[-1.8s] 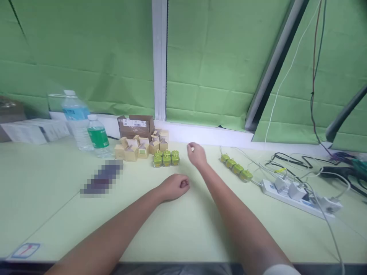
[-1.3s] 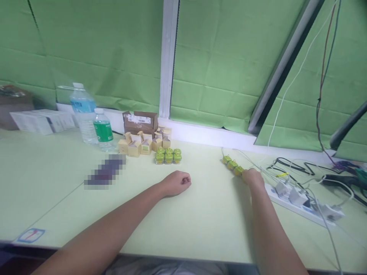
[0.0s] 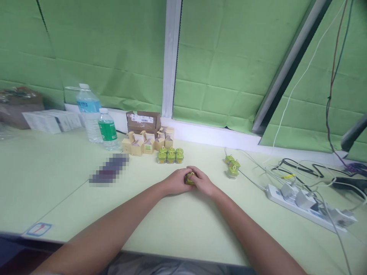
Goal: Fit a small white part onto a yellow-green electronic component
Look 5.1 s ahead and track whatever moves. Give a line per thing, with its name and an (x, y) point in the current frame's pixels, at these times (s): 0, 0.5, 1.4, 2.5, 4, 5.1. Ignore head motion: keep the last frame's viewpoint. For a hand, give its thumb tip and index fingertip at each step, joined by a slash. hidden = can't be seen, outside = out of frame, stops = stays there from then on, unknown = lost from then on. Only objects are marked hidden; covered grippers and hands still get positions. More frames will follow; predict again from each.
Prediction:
yellow-green component: (190, 179) (190, 176) (194, 171) (195, 171) hidden hidden
left hand: (195, 187)/(196, 180) (195, 184)/(193, 177) (196, 177)/(199, 164) (198, 179)/(199, 166) (191, 184)/(202, 173) (192, 179)/(201, 166)
right hand: (190, 176)/(186, 167) (191, 171)/(187, 168) (195, 165)/(191, 168) (193, 175)/(192, 172) (197, 182)/(194, 178) (195, 171)/(193, 172)

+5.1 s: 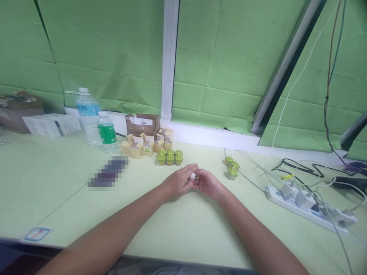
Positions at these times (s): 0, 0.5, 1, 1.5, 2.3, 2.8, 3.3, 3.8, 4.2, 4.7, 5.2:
yellow-green component: hidden (197, 175) (198, 174) (199, 172) (199, 172) (198, 172) (197, 170) (193, 170) (193, 169) (192, 169) (189, 171)
left hand: (191, 181)/(200, 168) (193, 177)/(200, 166) (193, 176)/(198, 165) (193, 173)/(195, 164) (195, 188)/(193, 183) (189, 172)/(188, 165) (195, 179)/(197, 169) (194, 176)/(196, 165) (192, 175)/(194, 162) (191, 175)/(193, 163) (192, 176)/(196, 167)
right hand: (194, 173)/(192, 174) (196, 169)/(193, 173) (196, 167)/(193, 173) (198, 168)/(196, 170) (198, 169)/(198, 170) (197, 169)/(198, 171) (194, 171)/(191, 167) (194, 169)/(193, 162) (196, 167)/(195, 164) (195, 169)/(195, 169) (192, 171)/(192, 170)

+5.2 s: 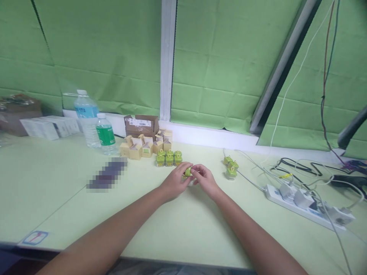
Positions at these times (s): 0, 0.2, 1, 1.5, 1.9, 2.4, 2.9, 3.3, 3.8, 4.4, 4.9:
left hand: (191, 177)/(195, 167) (191, 179)/(198, 169) (190, 181)/(196, 164) stops
right hand: (190, 171)/(191, 170) (189, 174)/(187, 171) (192, 178)/(187, 173) (191, 180)/(186, 177) (191, 180)/(185, 174) stops

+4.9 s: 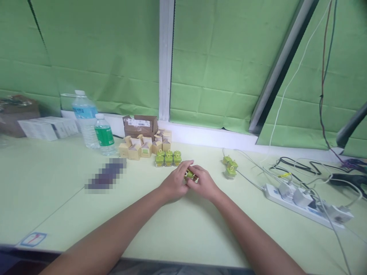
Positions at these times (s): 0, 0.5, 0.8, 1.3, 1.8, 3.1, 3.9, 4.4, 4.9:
yellow-green component: (190, 175) (191, 175) (190, 176) (190, 169) (189, 166) (187, 172) (190, 171) (198, 169) (194, 173)
left hand: (187, 182)/(195, 163) (187, 182)/(194, 163) (187, 184)/(196, 164) (191, 177)/(193, 167) (190, 172)/(190, 171) (190, 171)/(190, 172) (190, 173)/(189, 174) (182, 167)/(180, 168) (184, 170)/(181, 171)
right hand: (190, 180)/(184, 174) (190, 180)/(184, 173) (189, 180)/(185, 176) (190, 170)/(189, 167) (192, 167)/(193, 166) (191, 170)/(190, 170) (187, 173)/(187, 165) (199, 167)/(196, 164) (197, 171)/(194, 174)

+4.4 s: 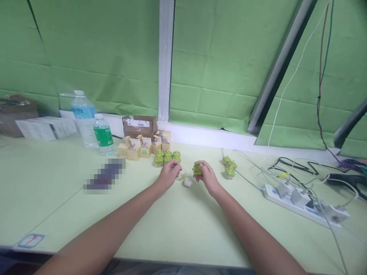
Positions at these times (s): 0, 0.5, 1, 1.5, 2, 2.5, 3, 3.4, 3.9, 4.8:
yellow-green component: (197, 170) (194, 174) (194, 175) (193, 176) (193, 176) (193, 177) (192, 177) (195, 175) stops
left hand: (181, 167)/(180, 169) (184, 170)/(180, 171) (187, 169)/(184, 169) (188, 170)/(185, 168) (189, 172)/(187, 171) (189, 172)/(186, 172) (188, 172)/(187, 171) (187, 171)/(186, 170) (186, 172)/(184, 172) (187, 177)/(186, 177)
right hand: (198, 167)/(195, 164) (196, 171)/(194, 175) (197, 173)/(194, 175) (197, 174)/(194, 176) (195, 174)/(193, 178) (194, 174)/(193, 179) (194, 175)/(193, 179) (196, 173)/(195, 178) (197, 175)/(196, 180) (196, 172)/(196, 177)

